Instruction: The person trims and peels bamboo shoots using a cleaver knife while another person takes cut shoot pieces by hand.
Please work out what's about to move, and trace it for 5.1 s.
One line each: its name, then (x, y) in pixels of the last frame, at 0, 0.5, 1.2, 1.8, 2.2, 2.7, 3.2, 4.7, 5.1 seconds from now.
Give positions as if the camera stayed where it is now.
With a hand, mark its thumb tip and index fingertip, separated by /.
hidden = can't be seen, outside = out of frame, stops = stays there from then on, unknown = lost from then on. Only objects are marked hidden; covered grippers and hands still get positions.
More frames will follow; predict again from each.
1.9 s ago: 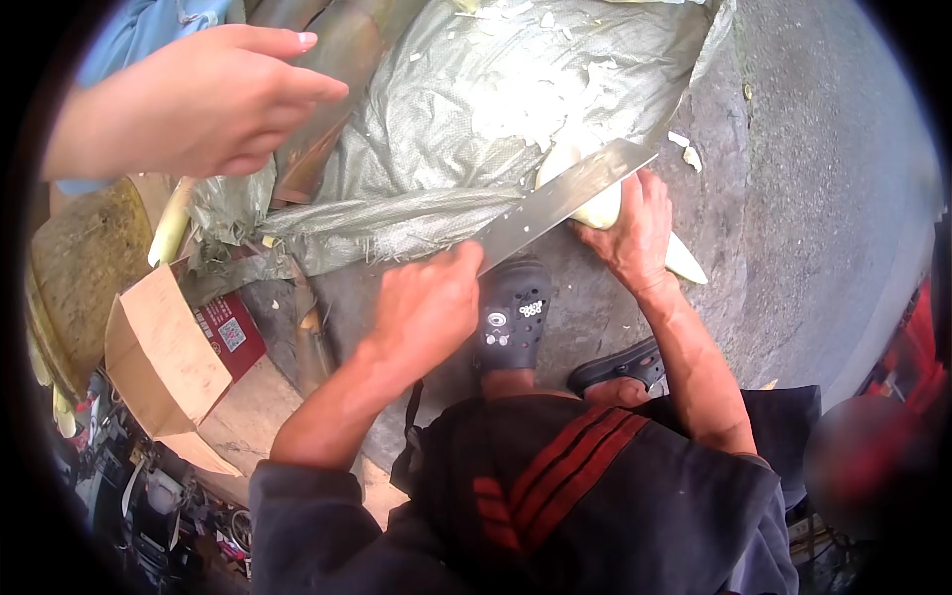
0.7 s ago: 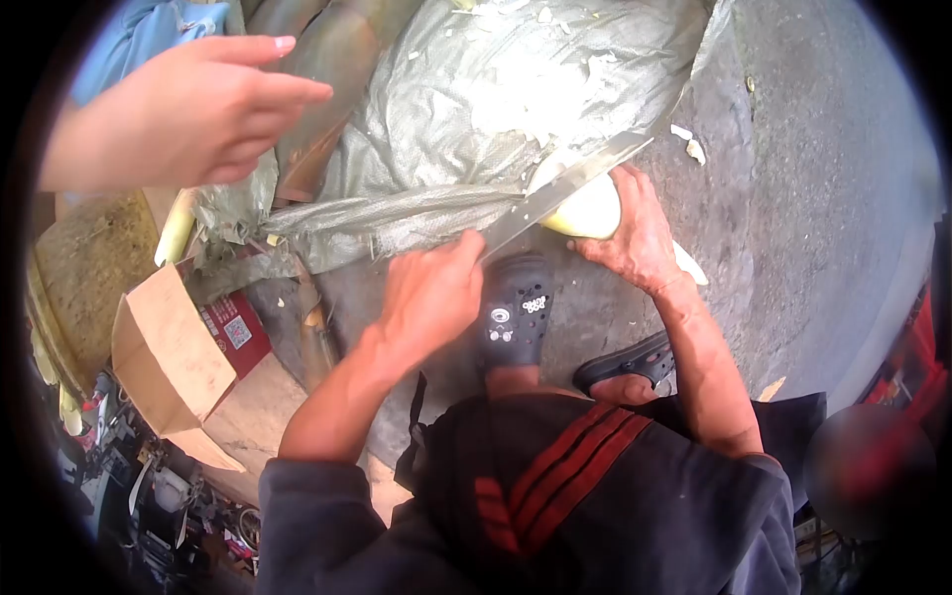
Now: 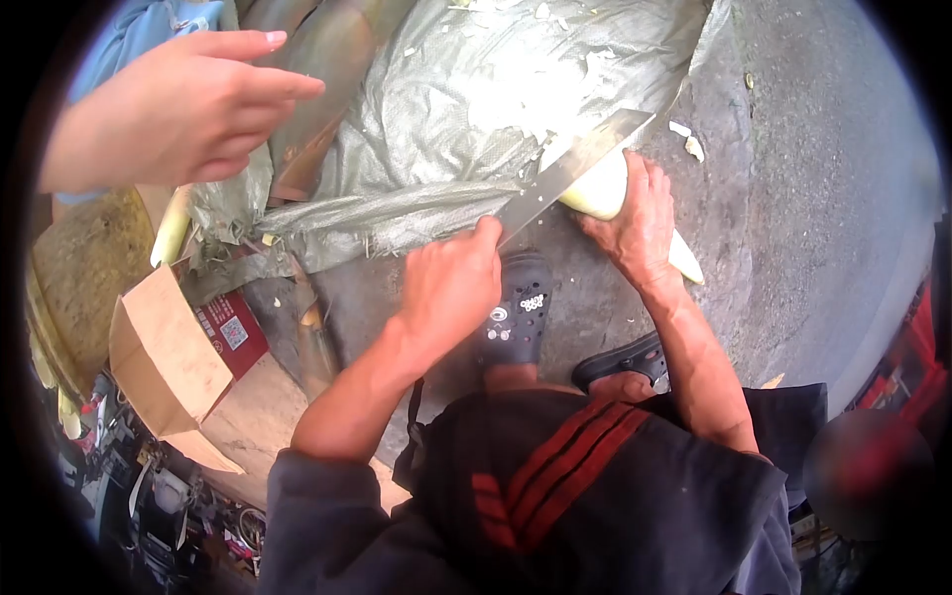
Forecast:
long steel cleaver knife: (562, 174) (569, 208) (599, 146) (577, 172) (560, 162) (601, 125) (590, 114) (543, 197) (572, 176)
peeled pale bamboo shoot: (601, 189) (606, 208) (596, 195) (598, 204) (598, 182) (596, 188) (592, 188) (603, 194) (601, 202)
left hand: (482, 256)/(478, 245) (477, 282)/(476, 270) (524, 215)/(521, 208) (502, 235)/(497, 227) (489, 238)/(485, 227) (527, 192)/(527, 189) (538, 158)/(534, 155) (464, 268)/(459, 262) (487, 245)/(483, 235)
right hand: (586, 208)/(626, 151) (587, 210)/(621, 155) (584, 222)/(620, 158) (593, 236)/(610, 167) (598, 211)/(619, 148) (583, 210)/(617, 154) (581, 221)/(617, 163) (595, 217)/(625, 157) (590, 218)/(620, 161)

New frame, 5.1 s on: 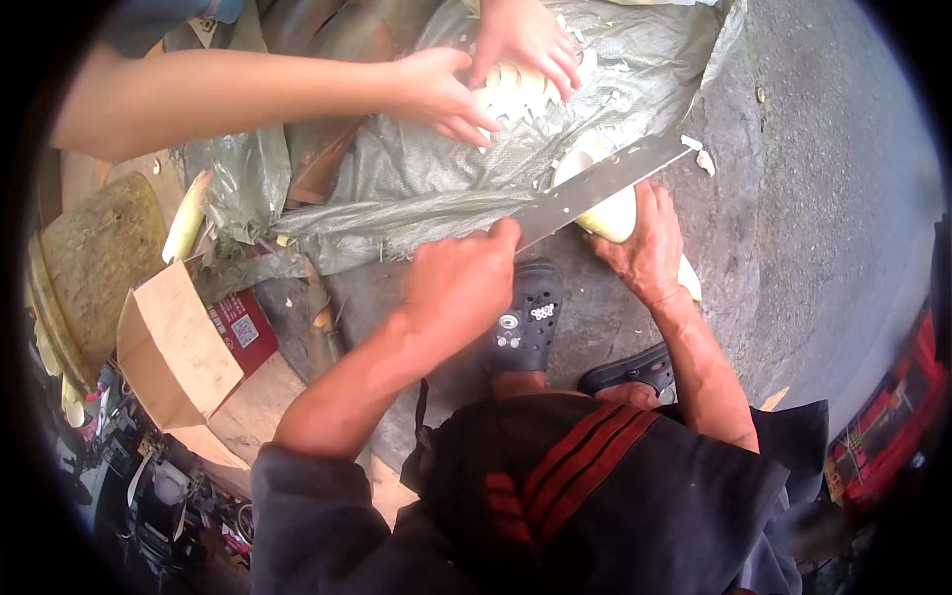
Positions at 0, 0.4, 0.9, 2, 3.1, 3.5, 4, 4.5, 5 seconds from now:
long steel cleaver knife: (586, 189) (625, 151) (578, 180) (518, 157) (616, 180) (634, 155) (593, 160) (566, 114) (558, 204)
peeled pale bamboo shoot: (613, 214) (609, 211) (606, 215) (611, 184) (611, 218) (610, 211) (606, 204) (598, 199) (620, 202)
left hand: (500, 255)/(497, 245) (546, 207)/(548, 198) (502, 244)/(501, 235) (481, 215)/(474, 203) (520, 237)/(522, 229) (545, 210)/(548, 203) (512, 219)/(515, 208) (510, 166)/(508, 161) (474, 275)/(470, 265)

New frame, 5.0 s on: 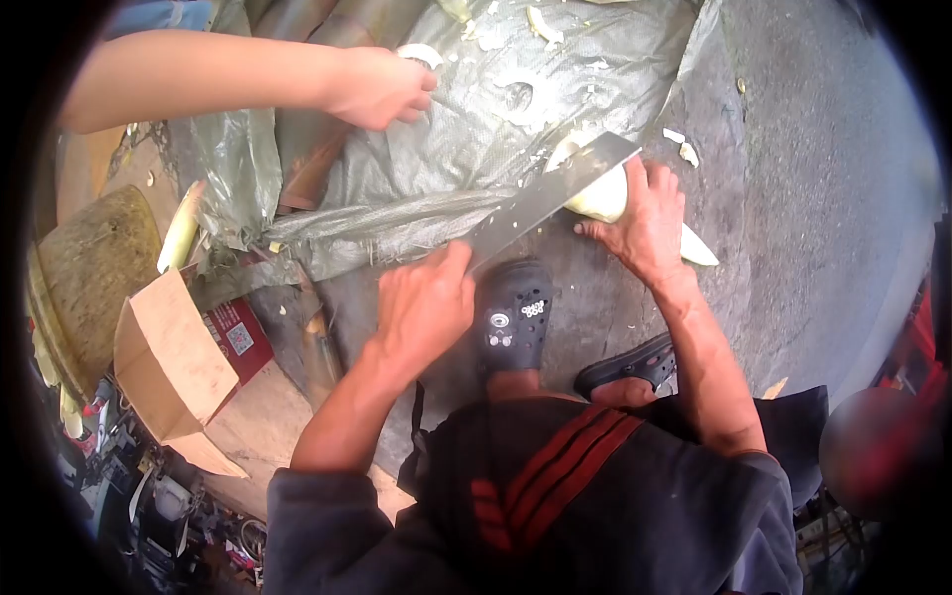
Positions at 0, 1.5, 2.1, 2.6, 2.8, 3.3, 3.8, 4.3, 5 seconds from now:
long steel cleaver knife: (541, 199) (576, 171) (597, 130) (569, 209) (566, 203) (558, 199) (603, 147) (614, 110) (600, 113)
peeled pale bamboo shoot: (604, 196) (599, 202) (590, 203) (598, 222) (593, 221) (607, 200) (600, 196) stops
left hand: (462, 273)/(458, 263) (504, 246)/(500, 239) (534, 193)/(532, 187) (490, 282)/(487, 268) (486, 275)/(484, 265) (483, 275)/(479, 263) (532, 217)/(527, 209) (557, 169)/(553, 162) (556, 163)/(547, 157)
right hand: (596, 222)/(626, 156) (580, 223)/(618, 167) (580, 231)/(612, 174) (587, 248)/(612, 176) (584, 246)/(602, 177) (597, 213)/(622, 152) (591, 215)/(620, 158) (588, 220)/(618, 162) (589, 228)/(619, 170)

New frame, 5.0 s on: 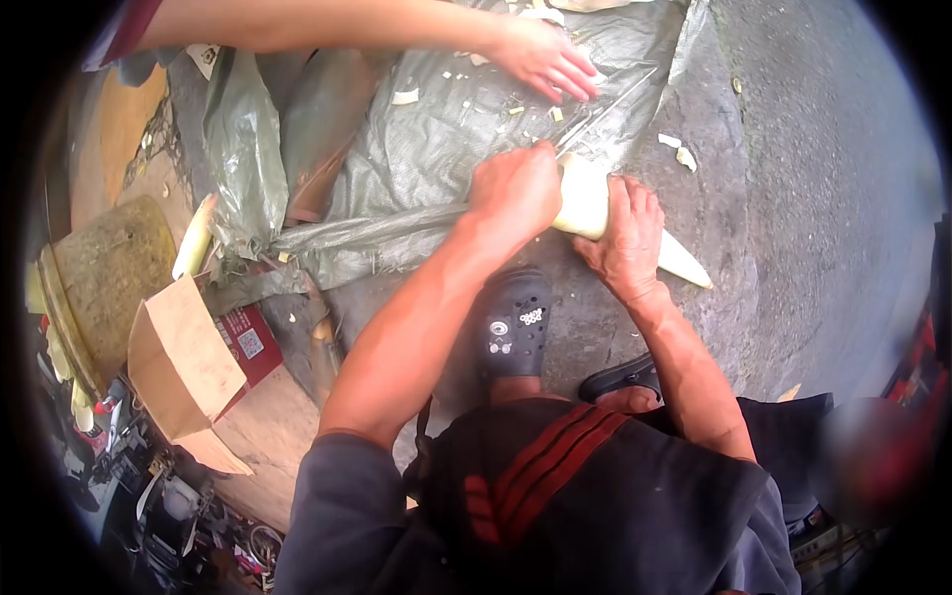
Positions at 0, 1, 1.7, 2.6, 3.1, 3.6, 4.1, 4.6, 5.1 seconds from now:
long steel cleaver knife: (589, 120) (550, 229) (578, 213) (600, 186) (603, 163) (601, 162) (608, 131) (602, 132) (520, 145)
peeled pale bamboo shoot: (588, 201) (580, 174) (586, 168) (585, 161) (610, 195) (606, 197) (601, 189) stops
left hand: (547, 172)/(540, 167) (474, 302)/(474, 282) (499, 280)/(501, 261) (522, 245)/(523, 233) (536, 234)/(532, 223) (535, 229)/(534, 218) (543, 193)/(542, 184) (543, 189)/(540, 183) (477, 199)/(475, 191)
right hand: (585, 235)/(611, 176) (584, 221)/(606, 165) (592, 209)/(609, 155) (587, 209)/(608, 162) (579, 217)/(611, 155) (578, 219)/(613, 165) (578, 219)/(617, 163) (578, 222)/(611, 165) (598, 229)/(617, 154)

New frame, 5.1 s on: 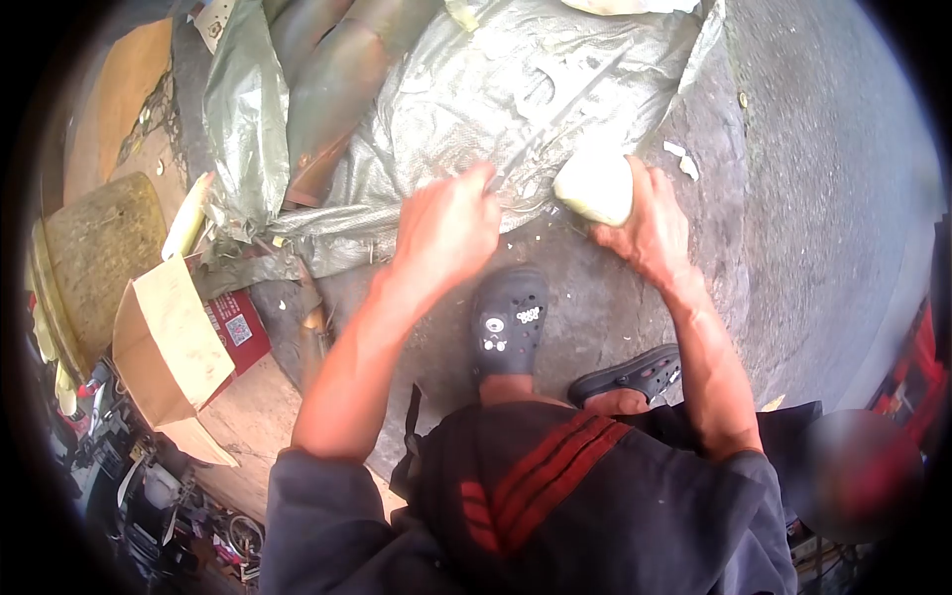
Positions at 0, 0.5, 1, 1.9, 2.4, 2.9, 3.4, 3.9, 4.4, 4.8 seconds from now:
long steel cleaver knife: (533, 141) (560, 212) (559, 206) (623, 132) (618, 124) (559, 103) (567, 100) (431, 216) (569, 177) (578, 203)
peeled pale bamboo shoot: (601, 189) (612, 209) (604, 210) (596, 203) (595, 203) (611, 196) (688, 168) (606, 170) (617, 175) (601, 156)
left hand: (486, 193)/(483, 184) (476, 272)/(474, 261) (475, 270)/(475, 262) (554, 188)/(550, 178) (564, 169)/(559, 168) (504, 151)/(512, 142) (501, 155)/(498, 131) (328, 305)/(328, 292) (496, 247)/(496, 228) (510, 282)/(509, 263)
right hand: (600, 230)/(625, 158) (582, 227)/(617, 173) (578, 227)/(617, 166) (575, 228)/(618, 174) (570, 232)/(616, 177) (616, 245)/(638, 169) (696, 223)/(717, 140) (615, 218)/(636, 138) (608, 209)/(629, 130) (608, 203)/(627, 132)

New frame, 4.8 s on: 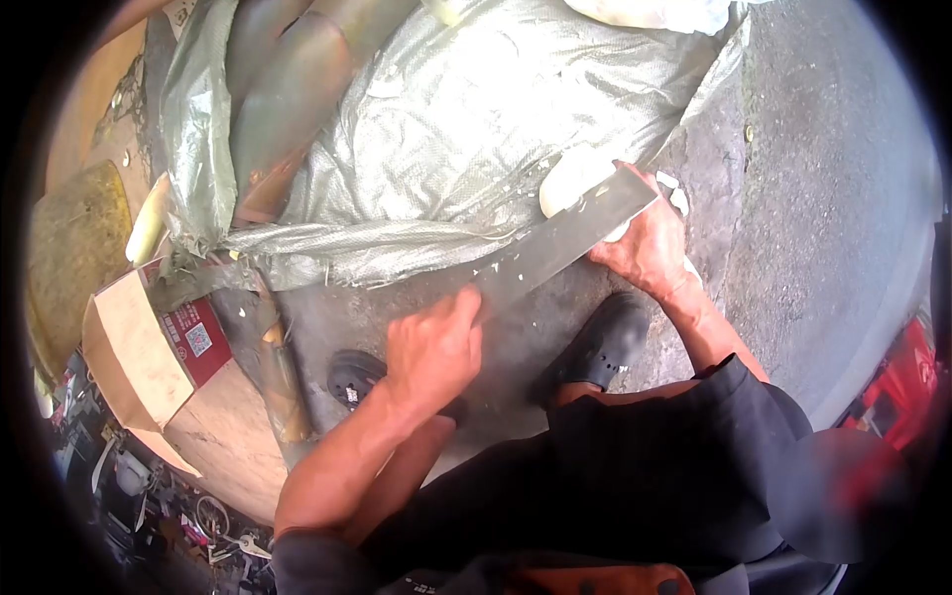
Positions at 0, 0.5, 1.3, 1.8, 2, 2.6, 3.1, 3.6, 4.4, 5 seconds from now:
long steel cleaver knife: (553, 244) (610, 207) (583, 163) (559, 251) (583, 244) (570, 212) (597, 161) (592, 193) (594, 175) (573, 131)
peeled pale bamboo shoot: (586, 187) (580, 179) (586, 216) (573, 200) (572, 201) (586, 241) (585, 236) (599, 230) (599, 217) (590, 216)
left hand: (471, 324)/(471, 306) (521, 286)/(519, 264) (524, 226)/(521, 216) (460, 319)/(460, 306) (487, 312)/(486, 301) (492, 294)/(487, 282) (533, 230)/(528, 221) (510, 271)/(502, 259) (518, 256)/(512, 241) (520, 199)/(512, 186)
right hand: (588, 240)/(620, 164) (586, 241)/(607, 183) (581, 253)/(615, 181) (580, 263)/(591, 202) (574, 259)/(587, 213) (573, 263)/(604, 201) (568, 266)/(604, 208) (586, 258)/(629, 202) (586, 244)/(617, 185) (591, 257)/(623, 186)

